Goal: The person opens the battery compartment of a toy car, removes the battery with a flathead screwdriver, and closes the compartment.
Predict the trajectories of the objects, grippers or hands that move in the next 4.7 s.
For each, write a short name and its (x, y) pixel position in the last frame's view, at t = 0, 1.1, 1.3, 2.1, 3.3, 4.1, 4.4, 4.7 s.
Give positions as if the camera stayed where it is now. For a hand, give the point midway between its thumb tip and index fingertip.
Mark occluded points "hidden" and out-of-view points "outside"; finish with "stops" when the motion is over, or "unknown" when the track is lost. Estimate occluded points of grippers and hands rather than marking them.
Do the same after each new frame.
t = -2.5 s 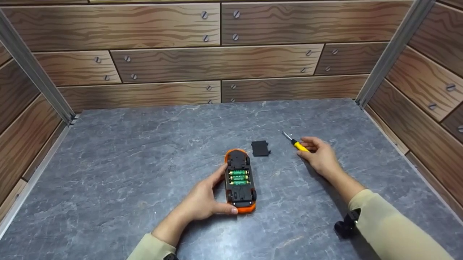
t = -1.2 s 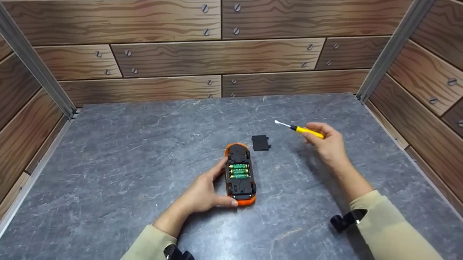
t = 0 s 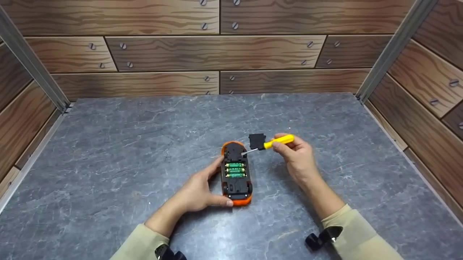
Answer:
yellow-handled flathead screwdriver: (273, 144) (268, 148) (267, 148) (264, 147) (265, 148) (263, 149) (264, 148) (267, 148)
right hand: (280, 143) (274, 147) (273, 148) (272, 144) (272, 148) (269, 150) (272, 149) (275, 147)

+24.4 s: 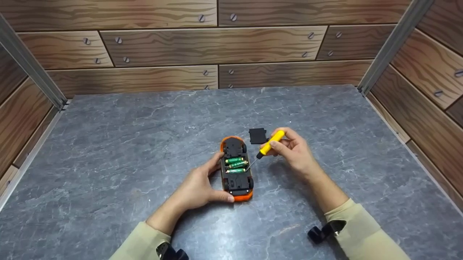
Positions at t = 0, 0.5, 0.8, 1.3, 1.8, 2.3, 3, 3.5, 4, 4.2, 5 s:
right hand: (275, 144) (275, 143) (272, 145) (273, 147) (276, 146) (279, 148) (281, 148) (279, 148) (273, 153) (275, 152) (281, 149)

